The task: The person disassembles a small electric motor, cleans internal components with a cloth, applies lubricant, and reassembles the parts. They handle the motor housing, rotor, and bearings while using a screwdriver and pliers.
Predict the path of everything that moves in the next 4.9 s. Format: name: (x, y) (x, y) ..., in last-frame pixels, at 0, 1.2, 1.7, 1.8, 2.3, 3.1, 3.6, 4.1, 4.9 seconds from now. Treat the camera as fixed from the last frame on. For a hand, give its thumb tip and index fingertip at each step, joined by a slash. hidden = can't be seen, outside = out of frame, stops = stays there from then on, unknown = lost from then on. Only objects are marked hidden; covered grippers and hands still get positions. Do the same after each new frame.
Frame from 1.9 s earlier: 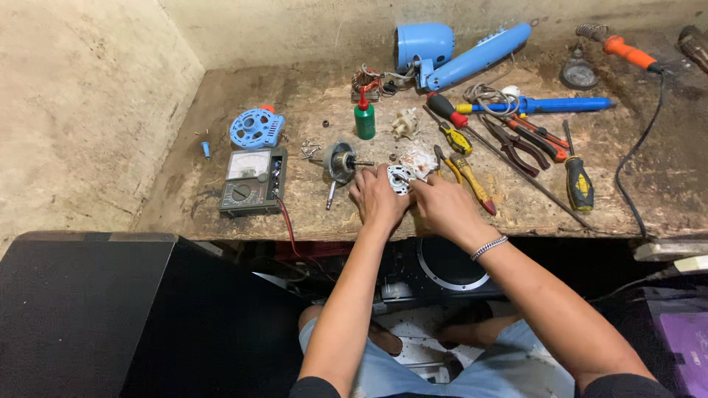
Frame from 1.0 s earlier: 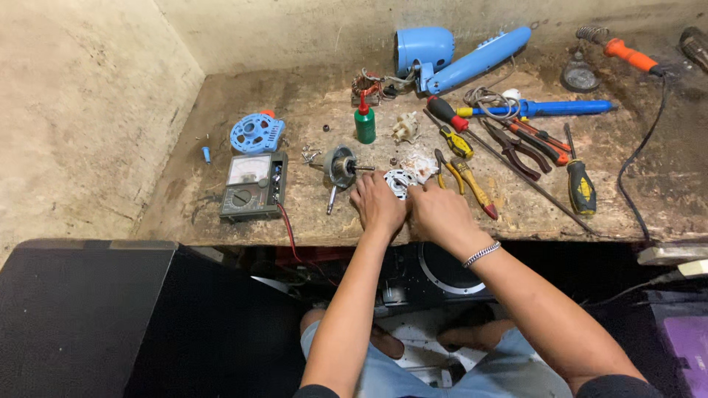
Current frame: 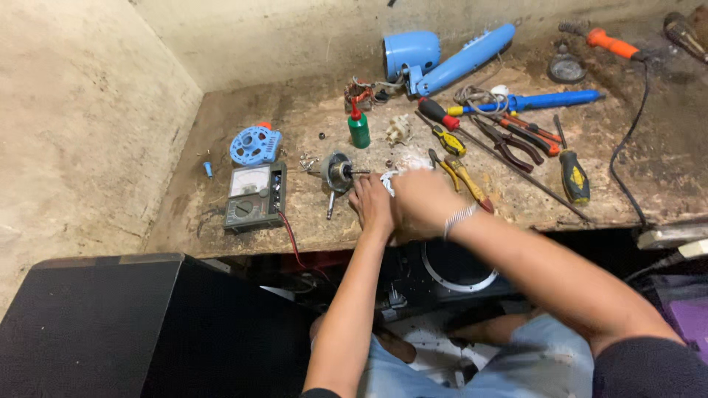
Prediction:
screwdriver with translucent amber handle: hidden (392, 166) (417, 168) (425, 174) (412, 183) (400, 184) (395, 189) hidden hidden
left hand: (386, 192)/(377, 180) (418, 198)/(382, 177) (417, 207)/(386, 168) (408, 206)/(384, 171) (405, 206)/(379, 168) (412, 198)/(381, 172) (401, 197)/(381, 173) (398, 194)/(381, 173) (391, 192)/(379, 175)
right hand: (398, 200)/(401, 205) (387, 156)/(393, 152) (427, 166)/(432, 162) (433, 172)/(437, 163) (421, 189)/(420, 183) (407, 194)/(411, 188) (406, 214)/(403, 200) (407, 219)/(406, 203) (400, 205)/(403, 200)

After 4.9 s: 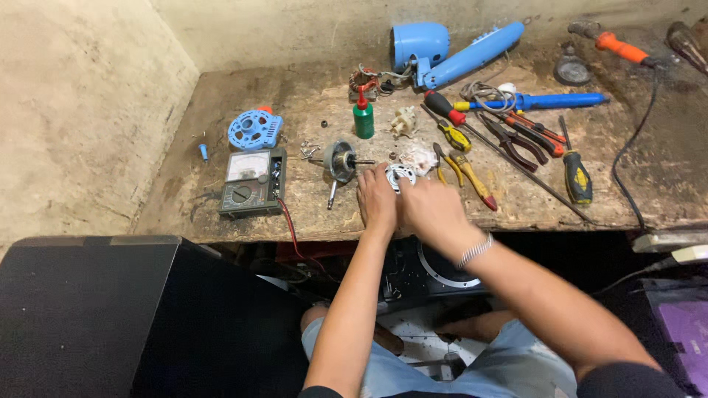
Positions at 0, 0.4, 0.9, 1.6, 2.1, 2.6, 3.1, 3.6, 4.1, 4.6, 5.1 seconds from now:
screwdriver with translucent amber handle: hidden (401, 177) hidden hidden (398, 165) (397, 160) (454, 177) (420, 182) (410, 178) hidden hidden
left hand: (394, 185)/(383, 167) (407, 187)/(385, 164) (420, 195)/(389, 165) (411, 189)/(386, 166) (418, 192)/(387, 165) (419, 194)/(387, 166) (411, 199)/(385, 163) (415, 203)/(380, 160) (417, 193)/(383, 173) (408, 187)/(383, 172) (383, 174)/(380, 173)
right hand: (407, 198)/(409, 193) (411, 198)/(415, 191) (393, 151)/(397, 148) (410, 197)/(406, 190) (395, 156)/(403, 152) (396, 148)/(401, 149) (459, 185)/(453, 171) (434, 192)/(423, 182) (421, 189)/(414, 180) (412, 187)/(411, 189) (411, 204)/(406, 183)

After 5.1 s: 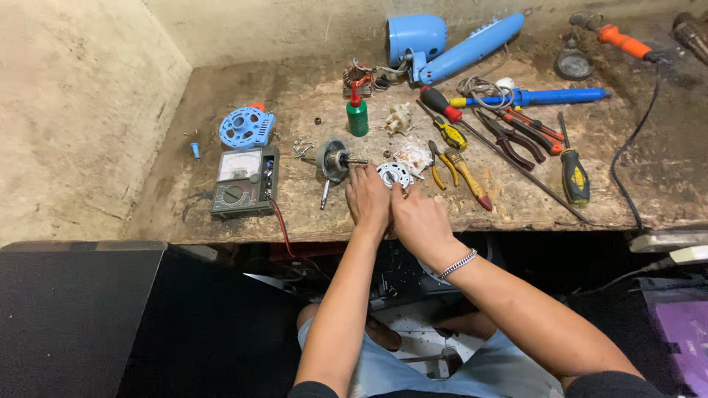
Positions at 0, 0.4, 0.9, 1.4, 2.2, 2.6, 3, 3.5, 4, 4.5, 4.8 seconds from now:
screwdriver with translucent amber handle: hidden hidden hidden (392, 174) (389, 165) (388, 161) (391, 161) (449, 149) (472, 155) stops
left hand: (376, 174)/(373, 172) (396, 185)/(374, 171) (395, 186)/(373, 171) (401, 192)/(375, 171) (396, 187)/(375, 172) (412, 191)/(375, 171) (418, 192)/(377, 172) (417, 189)/(377, 163) (370, 168)/(393, 169) (378, 177)/(393, 166) (373, 175)/(390, 162)
right hand: (404, 206)/(398, 184) (407, 198)/(405, 194) (407, 207)/(398, 189) (405, 186)/(406, 184) (410, 200)/(404, 189) (387, 146)/(388, 138) (385, 144)/(388, 138) (456, 145)/(454, 136) (423, 178)/(419, 158) (392, 189)/(392, 165) (392, 189)/(392, 166)

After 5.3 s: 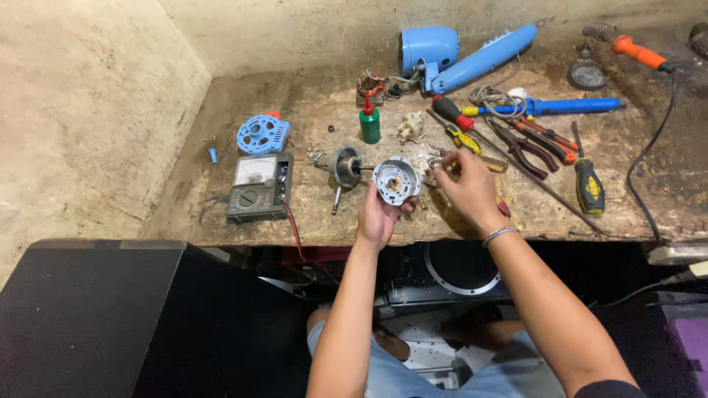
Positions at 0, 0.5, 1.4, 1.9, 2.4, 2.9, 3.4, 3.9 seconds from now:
right hand: (435, 173)/(445, 165) (410, 185)/(410, 173) (399, 190)/(402, 187) (398, 191)/(402, 187) (398, 196)/(394, 188) (404, 192)/(402, 184) (401, 183)/(405, 183) (409, 193)/(410, 195)

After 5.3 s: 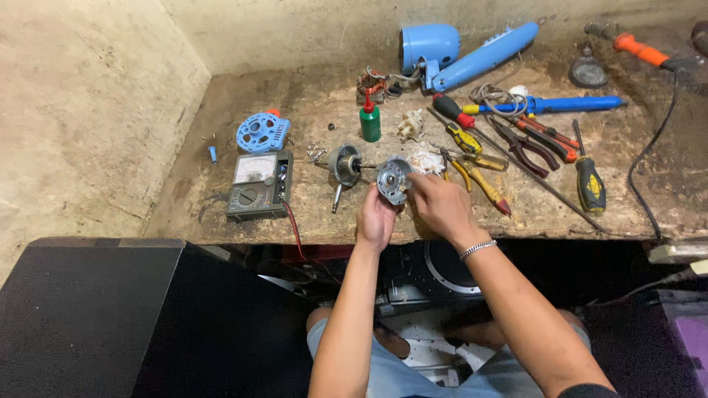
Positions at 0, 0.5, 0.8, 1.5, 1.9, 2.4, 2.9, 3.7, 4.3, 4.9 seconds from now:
silver perforated motor end housing: (394, 180) (394, 182) (393, 182) (403, 199) (398, 190) (403, 192) (401, 192) (402, 192) (405, 193) (407, 195)
left hand: (378, 180)/(390, 175) (378, 184)/(388, 177) (380, 181)/(392, 173) (410, 217)/(397, 179) (389, 196)/(384, 178) (385, 190)/(402, 183) (385, 188)/(399, 179) (389, 191)/(401, 185) (386, 192)/(398, 184) (406, 200)/(389, 171)
right hand: (414, 189)/(406, 180) (414, 193)/(409, 192) (401, 190)/(399, 179) (440, 189)/(444, 183) (439, 197)/(439, 187) (419, 198)/(411, 188) (403, 208)/(399, 202) (402, 191)/(406, 187) (432, 199)/(436, 198) (450, 193)/(452, 189)

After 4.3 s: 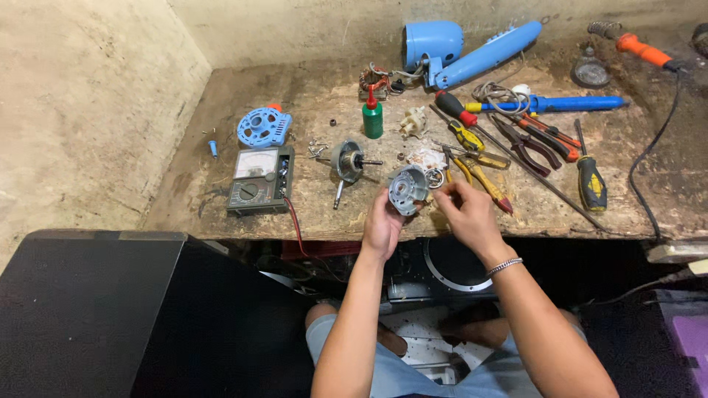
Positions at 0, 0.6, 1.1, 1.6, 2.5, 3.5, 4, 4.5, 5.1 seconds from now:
left hand: (389, 189)/(401, 181) (410, 196)/(392, 168) (384, 193)/(405, 177) (393, 188)/(412, 181) (397, 194)/(408, 185) stops
right hand: (435, 196)/(439, 195) (453, 191)/(455, 186) (454, 189)/(462, 180) (422, 199)/(425, 190) (414, 197)/(417, 195) (410, 198)/(411, 192) (412, 197)/(411, 190) (413, 196)/(414, 200) (417, 197)/(415, 197)

